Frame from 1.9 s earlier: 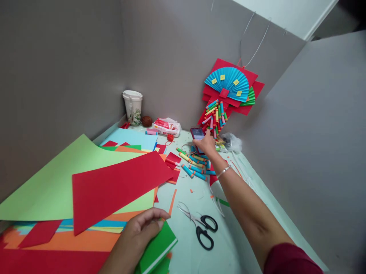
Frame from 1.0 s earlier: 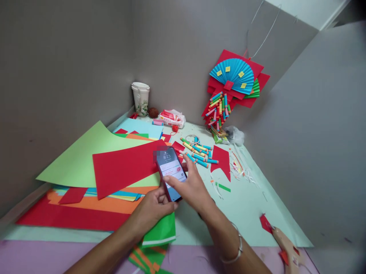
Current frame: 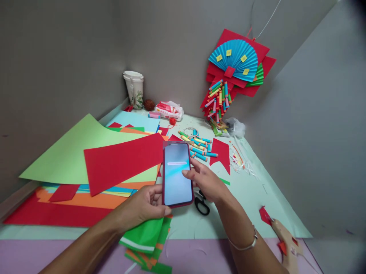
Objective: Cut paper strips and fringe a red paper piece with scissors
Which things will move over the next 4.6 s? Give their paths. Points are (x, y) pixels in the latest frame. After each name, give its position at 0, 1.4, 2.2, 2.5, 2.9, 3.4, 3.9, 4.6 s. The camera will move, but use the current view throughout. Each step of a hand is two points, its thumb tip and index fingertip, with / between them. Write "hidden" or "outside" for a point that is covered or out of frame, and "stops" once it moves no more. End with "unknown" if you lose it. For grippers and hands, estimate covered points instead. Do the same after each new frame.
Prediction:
left hand: (173, 211)/(178, 198) (172, 207)/(177, 194) (171, 205)/(177, 190) (171, 205)/(177, 190) (171, 207)/(179, 189) (173, 210)/(182, 191) (174, 208)/(180, 193) (174, 210)/(180, 195)
right hand: (183, 172)/(178, 160) (177, 186)/(175, 165) (175, 194)/(175, 164) (176, 193)/(175, 165) (182, 185)/(177, 159) (186, 168)/(182, 156) (182, 165)/(185, 159) (193, 156)/(185, 160)

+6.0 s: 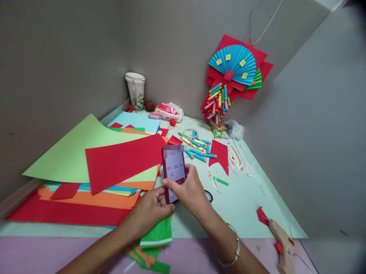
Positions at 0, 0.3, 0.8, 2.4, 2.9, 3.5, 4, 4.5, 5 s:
smartphone in red case: (174, 173) (175, 173) (173, 170) hidden hidden (202, 129) stops
green paper square with orange stripe: (157, 232) (159, 234) (152, 228) (155, 218) (157, 218) (166, 195) (172, 191) (175, 189) (174, 193)
white tape backing strip: (156, 243) (158, 244) (149, 239) hidden (157, 231) (174, 199) (181, 183) stops
left hand: (175, 206)/(168, 205) (176, 207)/(172, 206) (175, 203)/(171, 199) (171, 192)/(171, 193) (169, 189)/(170, 190) (164, 183)/(163, 176) (169, 191)/(165, 178) (170, 190)/(168, 190) (170, 195)/(168, 184)
right hand: (164, 180)/(181, 168) (166, 179)/(182, 168) (177, 170)/(180, 164) unknown

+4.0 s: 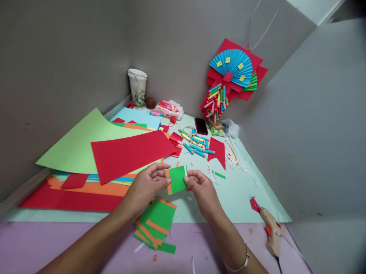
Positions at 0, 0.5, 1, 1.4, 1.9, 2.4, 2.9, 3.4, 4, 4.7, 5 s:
green paper square with orange stripe: (177, 180) (180, 179) (179, 182) (173, 195) (174, 195) (172, 199) stops
white tape backing strip: (186, 173) (188, 171) (187, 173) (178, 181) (176, 181) (174, 185) hidden hidden hidden hidden hidden
left hand: (176, 178)/(170, 168) (176, 179)/(173, 180) (176, 183)/(173, 175) (176, 180)/(173, 181) (174, 182)/(170, 185) (175, 188)/(174, 190) (173, 191)/(178, 189) stops
right hand: (184, 178)/(186, 176) (187, 176)/(189, 174) (187, 178)/(189, 172) (180, 187)/(180, 181) (181, 185)/(179, 179) (179, 189)/(174, 187) stops

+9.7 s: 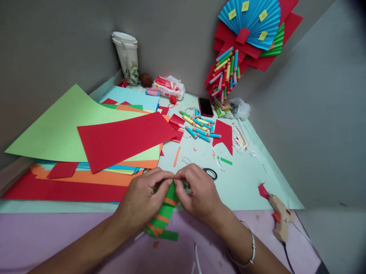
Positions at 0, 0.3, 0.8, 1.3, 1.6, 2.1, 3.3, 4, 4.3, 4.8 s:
green paper square with orange stripe: (171, 193) (171, 194) (170, 195) (172, 187) (172, 187) (172, 187) (163, 177) (165, 180) (167, 179) (170, 178)
thin orange paper strip: (177, 157) (177, 157) (177, 157) (177, 157) (177, 157) (177, 157) (177, 157) (177, 157) (175, 159) (191, 155)
left hand: (170, 180)/(179, 179) (170, 180)/(178, 179) (171, 179)/(177, 180) (169, 180)/(177, 177) (170, 180)/(179, 175) (169, 180)/(177, 175) (157, 163)/(158, 162) (165, 167)/(162, 167) (165, 168)/(162, 169) (167, 168)/(167, 164)
right hand: (181, 180)/(176, 182) (180, 181)/(176, 184) (179, 182)/(174, 185) (176, 179)/(176, 181) (176, 179)/(176, 181) (176, 179)/(176, 181) (206, 176)/(206, 178) (180, 150)/(184, 147) (176, 153)/(182, 151) (204, 152)/(204, 150)

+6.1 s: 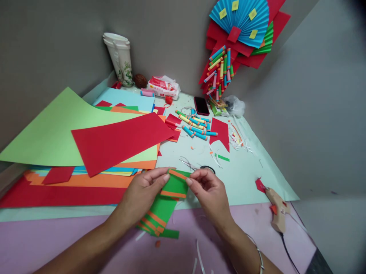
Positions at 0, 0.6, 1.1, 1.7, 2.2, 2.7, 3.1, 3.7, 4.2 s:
left hand: (173, 175)/(177, 168) (172, 174)/(174, 166) (172, 175)/(175, 167) (172, 175)/(175, 169) (173, 175)/(176, 171) (172, 176)/(175, 172) (172, 178)/(177, 173) (172, 178)/(177, 173) (171, 177)/(175, 176)

